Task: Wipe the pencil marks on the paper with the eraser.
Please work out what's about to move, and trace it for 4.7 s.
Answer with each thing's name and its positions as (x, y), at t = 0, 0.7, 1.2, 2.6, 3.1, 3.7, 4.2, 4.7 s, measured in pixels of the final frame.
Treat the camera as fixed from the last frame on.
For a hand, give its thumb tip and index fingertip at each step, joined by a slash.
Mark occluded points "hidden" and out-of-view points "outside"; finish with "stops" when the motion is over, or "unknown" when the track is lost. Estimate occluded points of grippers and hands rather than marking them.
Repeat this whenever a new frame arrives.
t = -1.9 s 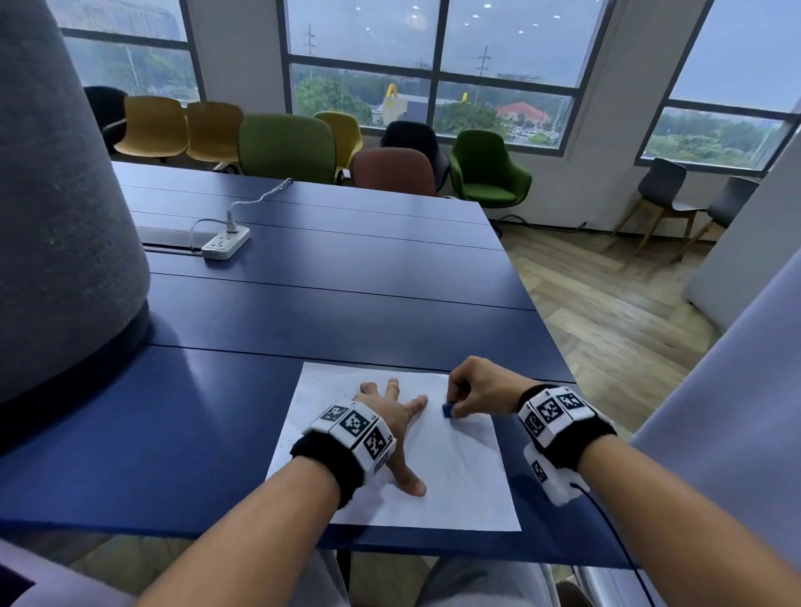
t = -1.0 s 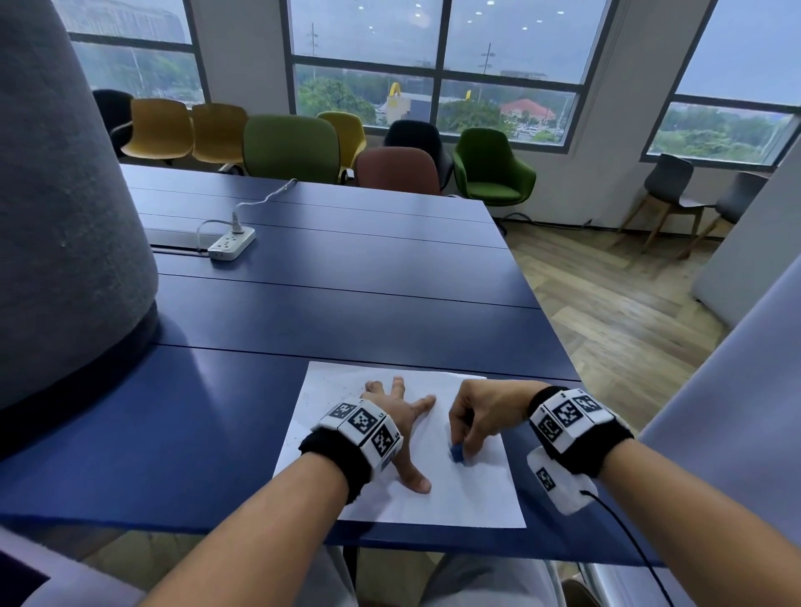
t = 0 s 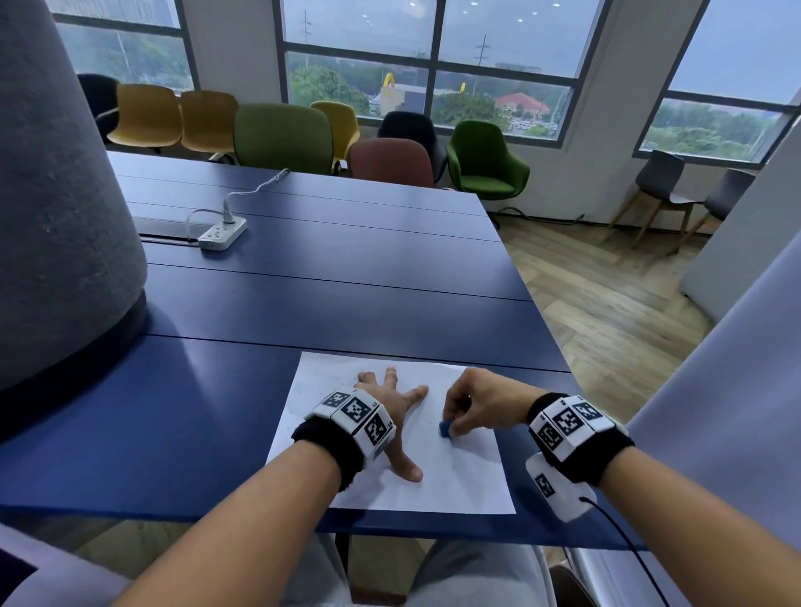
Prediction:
small blue eraser: (446, 428) (452, 421) (455, 445) (453, 415) (451, 394) (457, 408) (468, 434) (462, 430)
right hand: (449, 436)/(449, 429) (461, 423)/(452, 420) (463, 444)/(455, 441) (456, 414)/(453, 411) (454, 396)/(454, 392) (460, 408)/(457, 406) (471, 433)/(468, 430) (464, 428)/(463, 425)

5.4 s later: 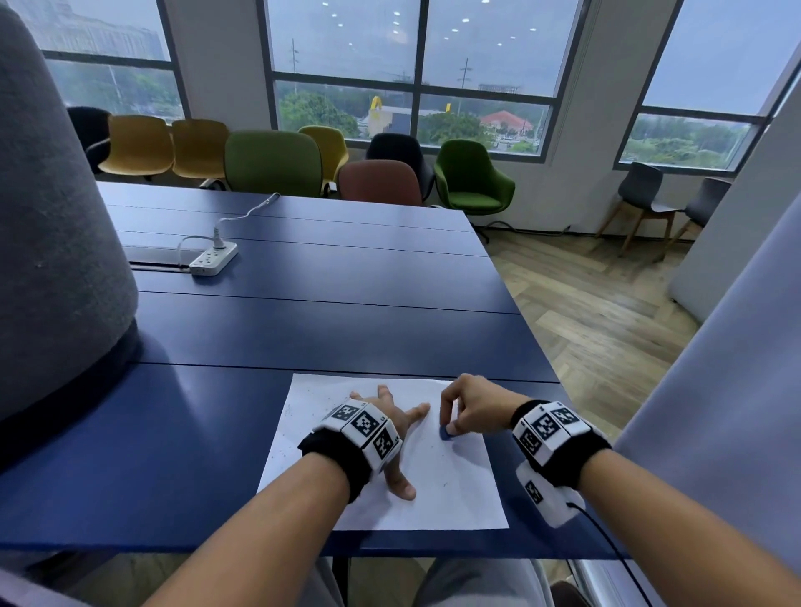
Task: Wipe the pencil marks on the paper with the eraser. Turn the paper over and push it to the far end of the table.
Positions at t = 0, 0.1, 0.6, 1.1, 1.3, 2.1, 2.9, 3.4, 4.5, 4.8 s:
small blue eraser: (446, 432) (446, 437) (457, 461) (438, 426) (439, 460) (432, 454) (421, 429) (454, 384) (489, 384) (489, 384)
left hand: (409, 499)/(425, 402) (408, 499)/(424, 402) (409, 498)/(424, 402) (408, 499)/(424, 401) (408, 499)/(426, 401) (409, 500)/(428, 402) (407, 500)/(411, 399) (408, 499)/(406, 396) (449, 464)/(441, 414) (484, 489)/(456, 443)
right hand: (447, 436)/(445, 432) (451, 439)/(448, 435) (459, 460)/(456, 456) (440, 426)/(440, 421) (442, 460)/(441, 452) (429, 459)/(430, 448) (420, 431)/(421, 423) (458, 389)/(455, 387) (469, 467)/(474, 432) (475, 473)/(490, 426)

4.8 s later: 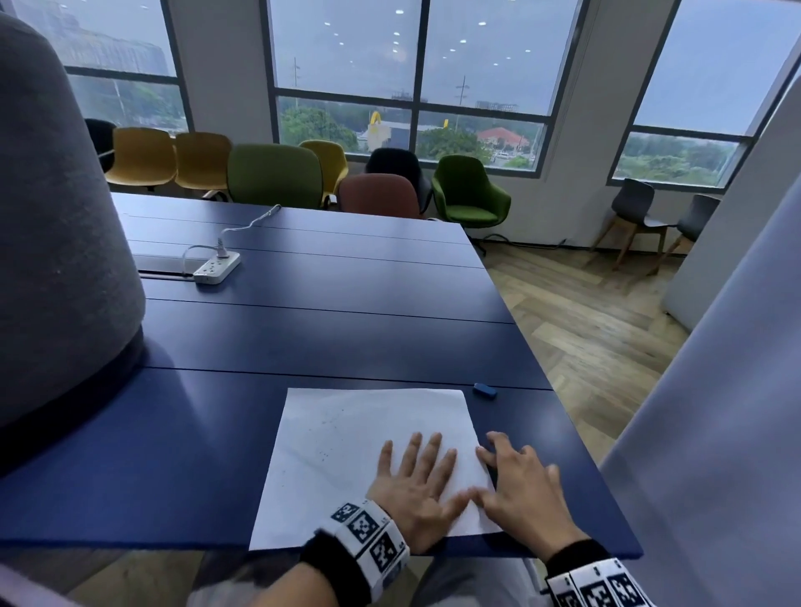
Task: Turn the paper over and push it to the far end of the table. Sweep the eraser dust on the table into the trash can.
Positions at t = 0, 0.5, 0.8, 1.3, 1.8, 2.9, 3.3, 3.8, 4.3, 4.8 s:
small blue eraser: (484, 390) (484, 390) (484, 390) (484, 390) (484, 390) (484, 390) (474, 362) (442, 341) stops
white sheet of paper: (376, 462) (376, 462) (376, 462) (380, 445) (382, 399) (362, 288) (381, 295) (392, 334) (399, 339) (399, 339)
left hand: (477, 488)/(451, 446) (393, 455)/(379, 411) (310, 378)/(294, 360) (304, 367)/(310, 370) (287, 319)/(295, 325) (263, 225)/(268, 232) (316, 239)/(321, 242) (338, 287)/(343, 287) (258, 379)/(225, 359) (433, 445)/(388, 409)
right hand: (469, 474)/(483, 430) (463, 474)/(477, 440) (461, 474)/(473, 437) (459, 480)/(469, 435) (480, 371)/(487, 369) (493, 360)/(493, 351) (475, 372)/(473, 371) (446, 340)/(446, 339) (446, 353)/(458, 342) (412, 441)/(418, 439)

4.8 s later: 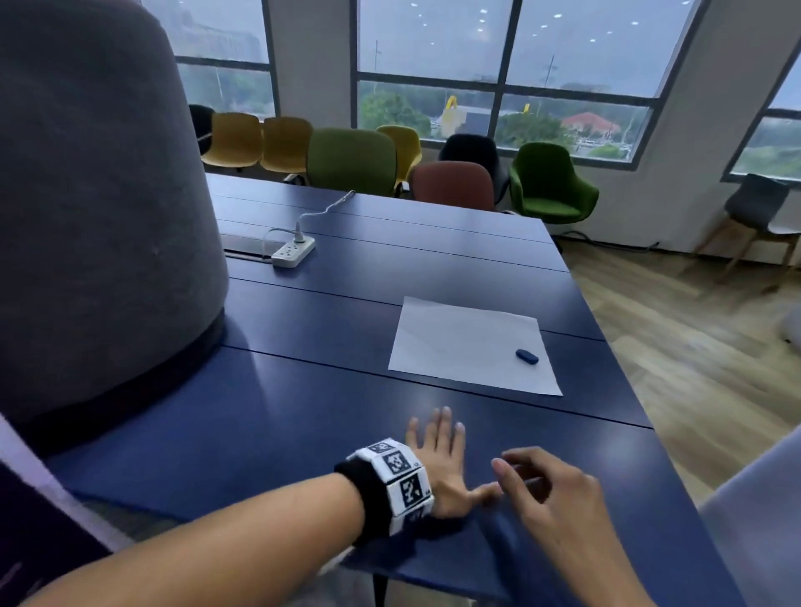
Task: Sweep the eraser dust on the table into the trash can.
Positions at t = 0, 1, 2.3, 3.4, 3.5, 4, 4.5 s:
left hand: (513, 482)/(457, 424) (365, 429)/(303, 406) (514, 436)/(469, 392) (666, 509)/(576, 465) (582, 486)/(530, 435) (703, 517)/(595, 476) (638, 535)/(533, 460)
right hand: (489, 474)/(497, 473) (573, 529)/(570, 519) (630, 529)/(593, 531) (747, 584)/(658, 546) (749, 582)/(667, 548) outside/(726, 579) outside

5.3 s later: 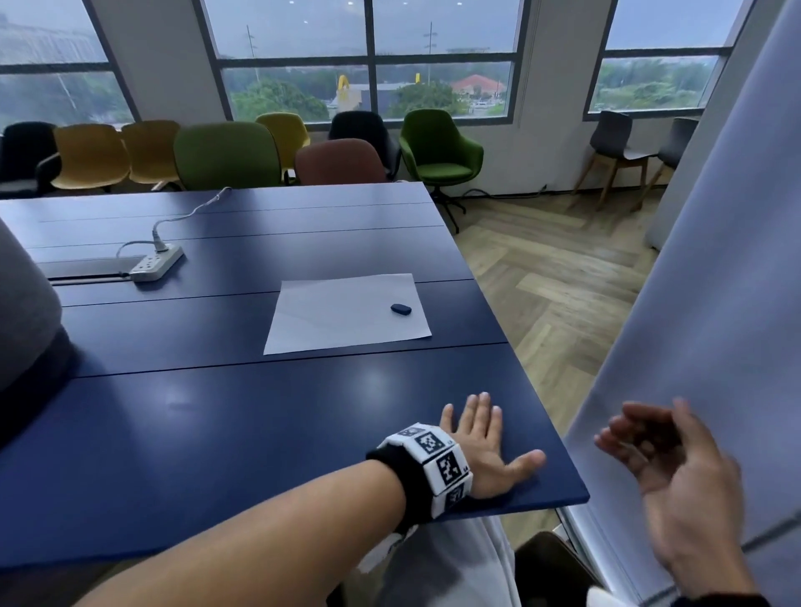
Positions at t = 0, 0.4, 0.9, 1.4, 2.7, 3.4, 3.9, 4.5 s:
beige plastic trash can: (553, 573) (553, 573) (553, 573) (561, 568) (602, 436) (607, 446) (599, 462) (604, 514)
left hand: (551, 452)/(492, 405) (464, 487)/(440, 377) (469, 492)/(441, 383) (451, 502)/(438, 378) (594, 456)/(512, 415) (649, 463)/(563, 424) (537, 425)/(451, 409) (508, 464)/(472, 399)
right hand: (672, 401)/(623, 416) (637, 432)/(634, 447) (582, 568)/(604, 565) (576, 568)/(583, 569) (640, 453)/(664, 457) (646, 471)/(671, 475) (640, 482)/(667, 485) (653, 550)/(655, 534)

